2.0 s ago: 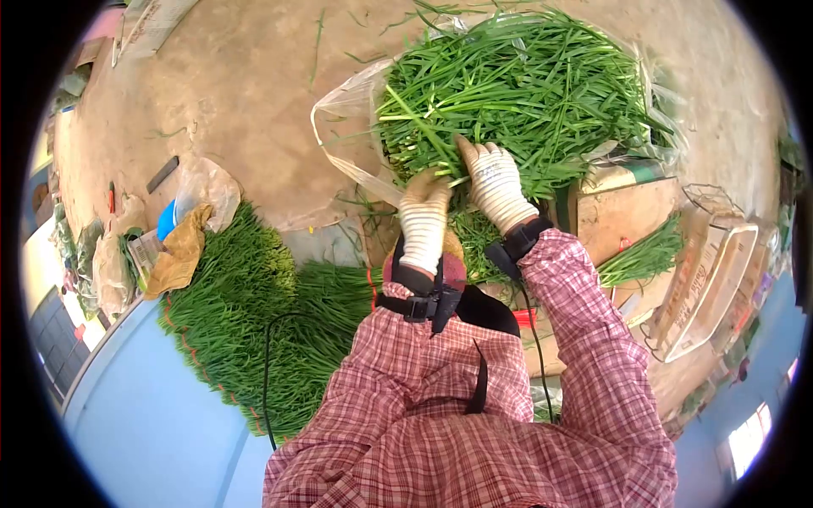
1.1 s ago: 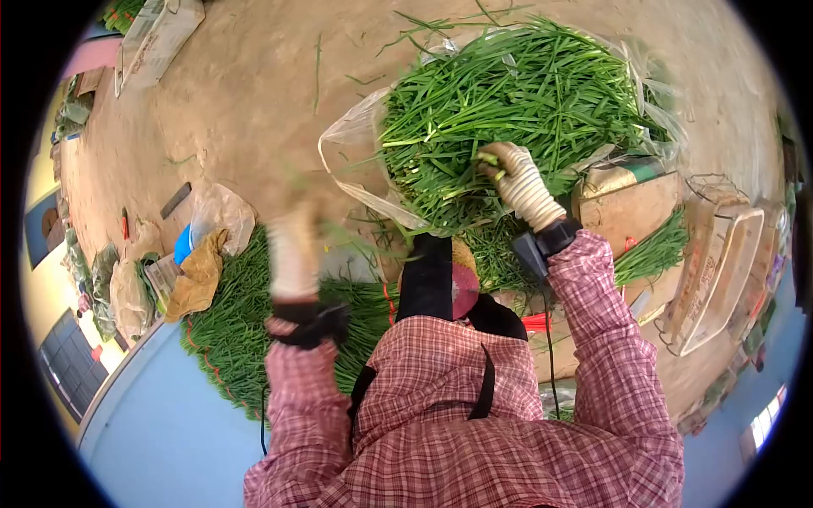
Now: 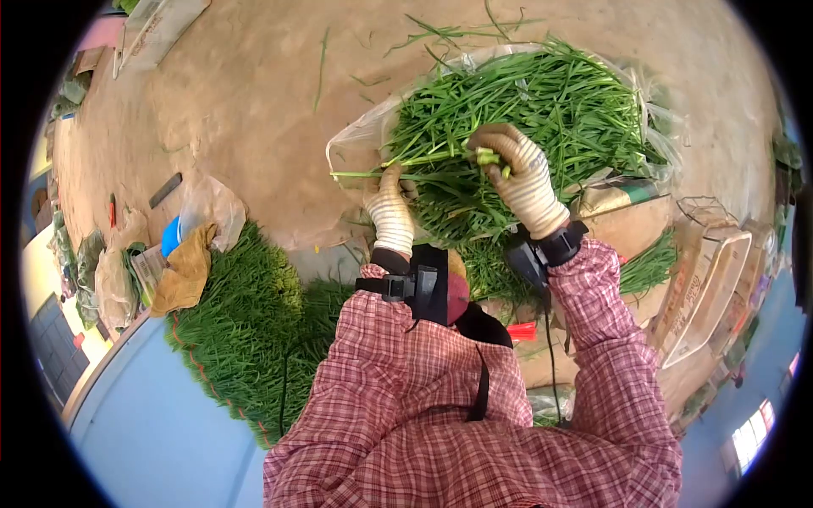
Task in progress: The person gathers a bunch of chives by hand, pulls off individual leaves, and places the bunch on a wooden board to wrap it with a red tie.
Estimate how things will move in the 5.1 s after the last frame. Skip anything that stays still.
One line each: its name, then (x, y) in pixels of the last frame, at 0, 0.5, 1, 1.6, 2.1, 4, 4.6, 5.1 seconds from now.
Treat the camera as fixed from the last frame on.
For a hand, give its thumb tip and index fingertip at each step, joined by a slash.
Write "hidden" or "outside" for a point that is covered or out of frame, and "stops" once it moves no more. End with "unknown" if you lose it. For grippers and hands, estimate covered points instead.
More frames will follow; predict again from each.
bunch of green chives: (485, 159) (468, 159) (644, 250) (570, 297) (599, 296) (547, 306) (540, 222) (602, 274)
left hand: (391, 159)/(393, 161) (393, 161)/(392, 156) (384, 196)/(370, 175) (525, 288)/(521, 273) (494, 160)/(472, 80) (524, 275)/(531, 260) (451, 248)/(452, 231) (466, 233)/(463, 223)
right hand: (482, 161)/(469, 140) (462, 178)/(450, 165) (725, 251)/(730, 207) (546, 307)/(559, 265) (621, 290)/(607, 290) (544, 302)/(544, 288) (535, 220)/(543, 201) (629, 273)/(631, 254)

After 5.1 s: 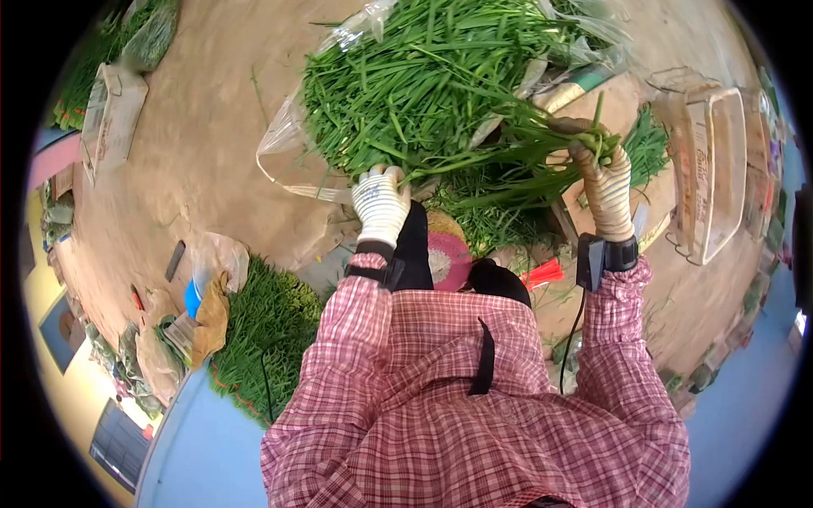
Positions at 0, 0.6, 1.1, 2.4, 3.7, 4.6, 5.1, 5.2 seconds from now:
bunch of green chives: (540, 155) (576, 227) (524, 199) (539, 111) (536, 79) (547, 64) (607, 188) (660, 174)
left hand: (404, 181)/(397, 173) (531, 221)/(528, 202) (440, 27)/(447, 14) (505, 14)/outside (507, 22)/(516, 9) (546, 20)/(565, 21) (505, 48)/(538, 44) (524, 22)/outside
right hand: (570, 138)/(567, 120) (568, 252)/(582, 191) (635, 139)/(627, 138) (581, 74)/(578, 74) (545, 55)/(554, 50) (551, 46)/(561, 45) (648, 196)/(656, 188) (684, 167)/(692, 160)

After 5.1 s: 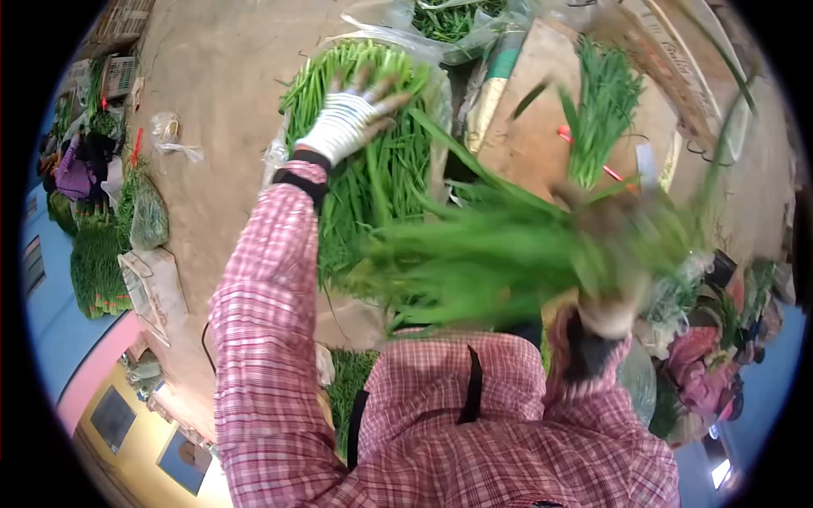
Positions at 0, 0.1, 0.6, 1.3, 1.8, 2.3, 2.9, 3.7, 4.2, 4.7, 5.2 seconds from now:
bunch of green chives: (514, 254) (541, 243) (506, 382) (406, 407) (478, 417) (475, 447) (447, 460) (447, 456) (423, 459) (448, 423) (484, 387)
left hand: (384, 118)/(408, 90) (366, 99)/(372, 47) (521, 463)/(529, 342) (376, 432)/(394, 394) (444, 425)/(512, 398) (437, 457)/(498, 441) (407, 471)/(469, 451) (390, 468)/(458, 461) (374, 466)/(440, 453) (407, 430)/(467, 408) (435, 404)/(499, 374)
right hand: (577, 227)/(589, 206) (583, 204)/(601, 171) (586, 263)/(579, 234) (597, 237)/(588, 237) (577, 376)/(607, 336) (607, 346)/(603, 297) (578, 359)/(585, 330) (507, 368)/(501, 336) (556, 305)/(553, 274) (540, 386)/(537, 361) (530, 354)/(532, 330)

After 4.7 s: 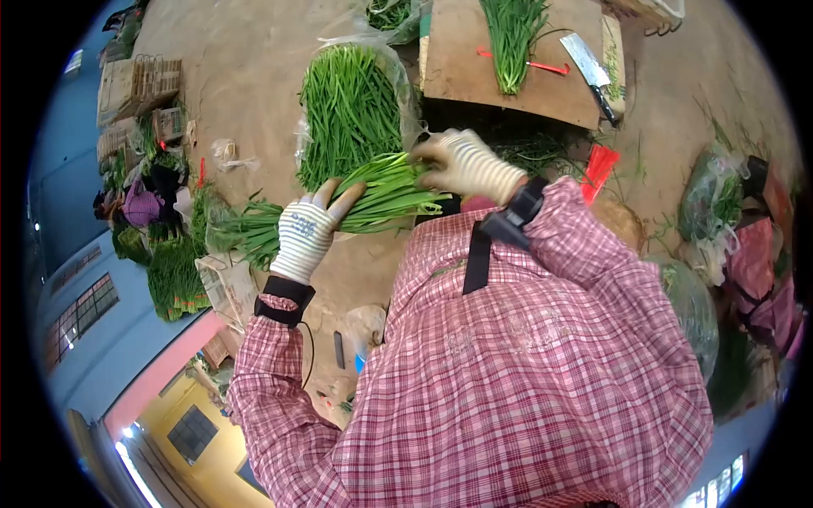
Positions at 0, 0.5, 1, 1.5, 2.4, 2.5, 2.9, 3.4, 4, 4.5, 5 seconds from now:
bunch of green chives: (356, 203) (381, 179) (375, 184) (397, 181) (346, 210) (341, 209) (332, 203) (341, 190) (376, 194) (399, 175) (371, 179)
left hand: (330, 209)/(358, 181) (352, 196)/(375, 157) (366, 219)/(359, 177) (395, 215)/(391, 178) (332, 227)/(340, 183) (320, 225)/(333, 182) (315, 214)/(335, 171) (340, 209)/(335, 188) (372, 222)/(373, 206) (393, 208)/(394, 184) (361, 201)/(365, 200)
right hand: (425, 174)/(419, 158) (433, 169)/(445, 163) (517, 156)/(519, 140) (456, 110)/(448, 88) (411, 150)/(389, 130) (447, 150)/(439, 143) (425, 155)/(398, 135) (520, 163)/(517, 146) (511, 142)/(513, 136) (512, 103)/(512, 102) (575, 132)/(578, 133)

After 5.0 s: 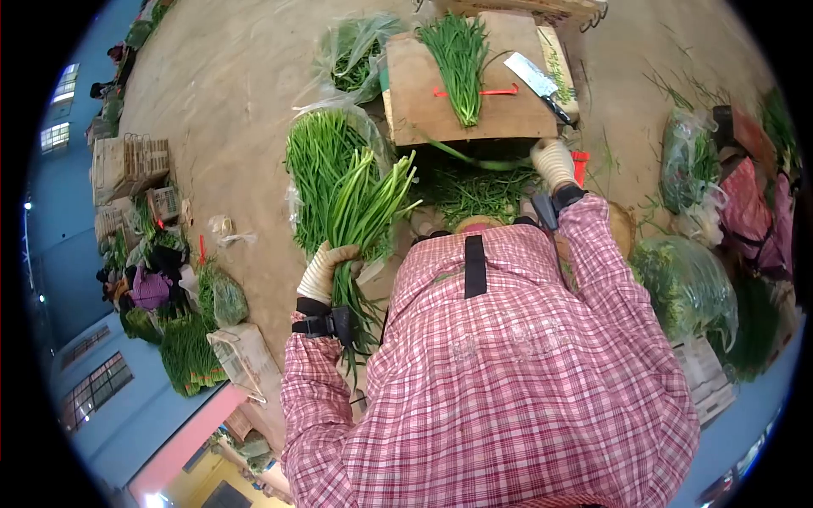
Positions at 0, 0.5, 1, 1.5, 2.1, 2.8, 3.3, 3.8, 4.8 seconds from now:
bunch of green chives: (358, 222) (374, 206) (358, 213) (363, 215) (368, 229) (368, 233) (366, 240) (350, 242) (383, 217)
left hand: (353, 243)/(356, 242) (371, 231)/(376, 229) (358, 231)/(360, 229) (362, 238)/(364, 242) (363, 254)/(366, 250) (369, 260)/(368, 244) (362, 271)/(362, 249) (349, 268)/(349, 247) (375, 243)/(368, 213)
right hand: (535, 142)/(539, 143) (439, 170)/(434, 159) (500, 168)/(505, 156) (487, 135)/(490, 134) (432, 172)/(426, 168) (432, 191)/(427, 186) (432, 157)/(426, 145) (522, 145)/(528, 140) (427, 168)/(428, 163)

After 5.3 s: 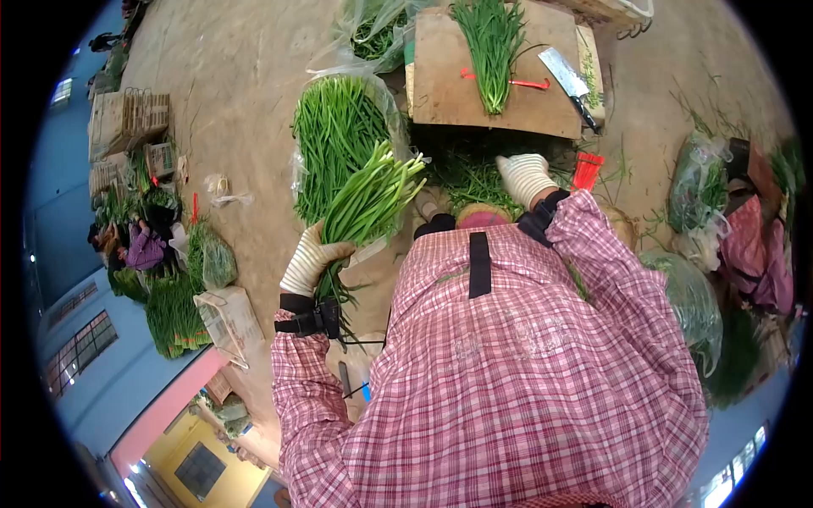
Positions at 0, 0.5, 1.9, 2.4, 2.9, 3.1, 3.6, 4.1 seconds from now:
bunch of green chives: (362, 213) (386, 203) (385, 219) (360, 166) (429, 149) (428, 139) (310, 173) (308, 167)
left hand: (355, 243)/(352, 221) (382, 232)/(383, 204) (380, 251)/(380, 226) (360, 199)/(361, 171) (428, 201)/(402, 138) (382, 227)/(348, 190) (302, 172)/(317, 142) (320, 157)/(339, 142)
right hand: (504, 178)/(504, 169) (449, 164)/(447, 147) (457, 166)/(455, 158) (448, 147)/(441, 103) (434, 93)/(431, 78) (427, 79)/(431, 64) (481, 240)/(470, 240) (430, 148)/(419, 151)

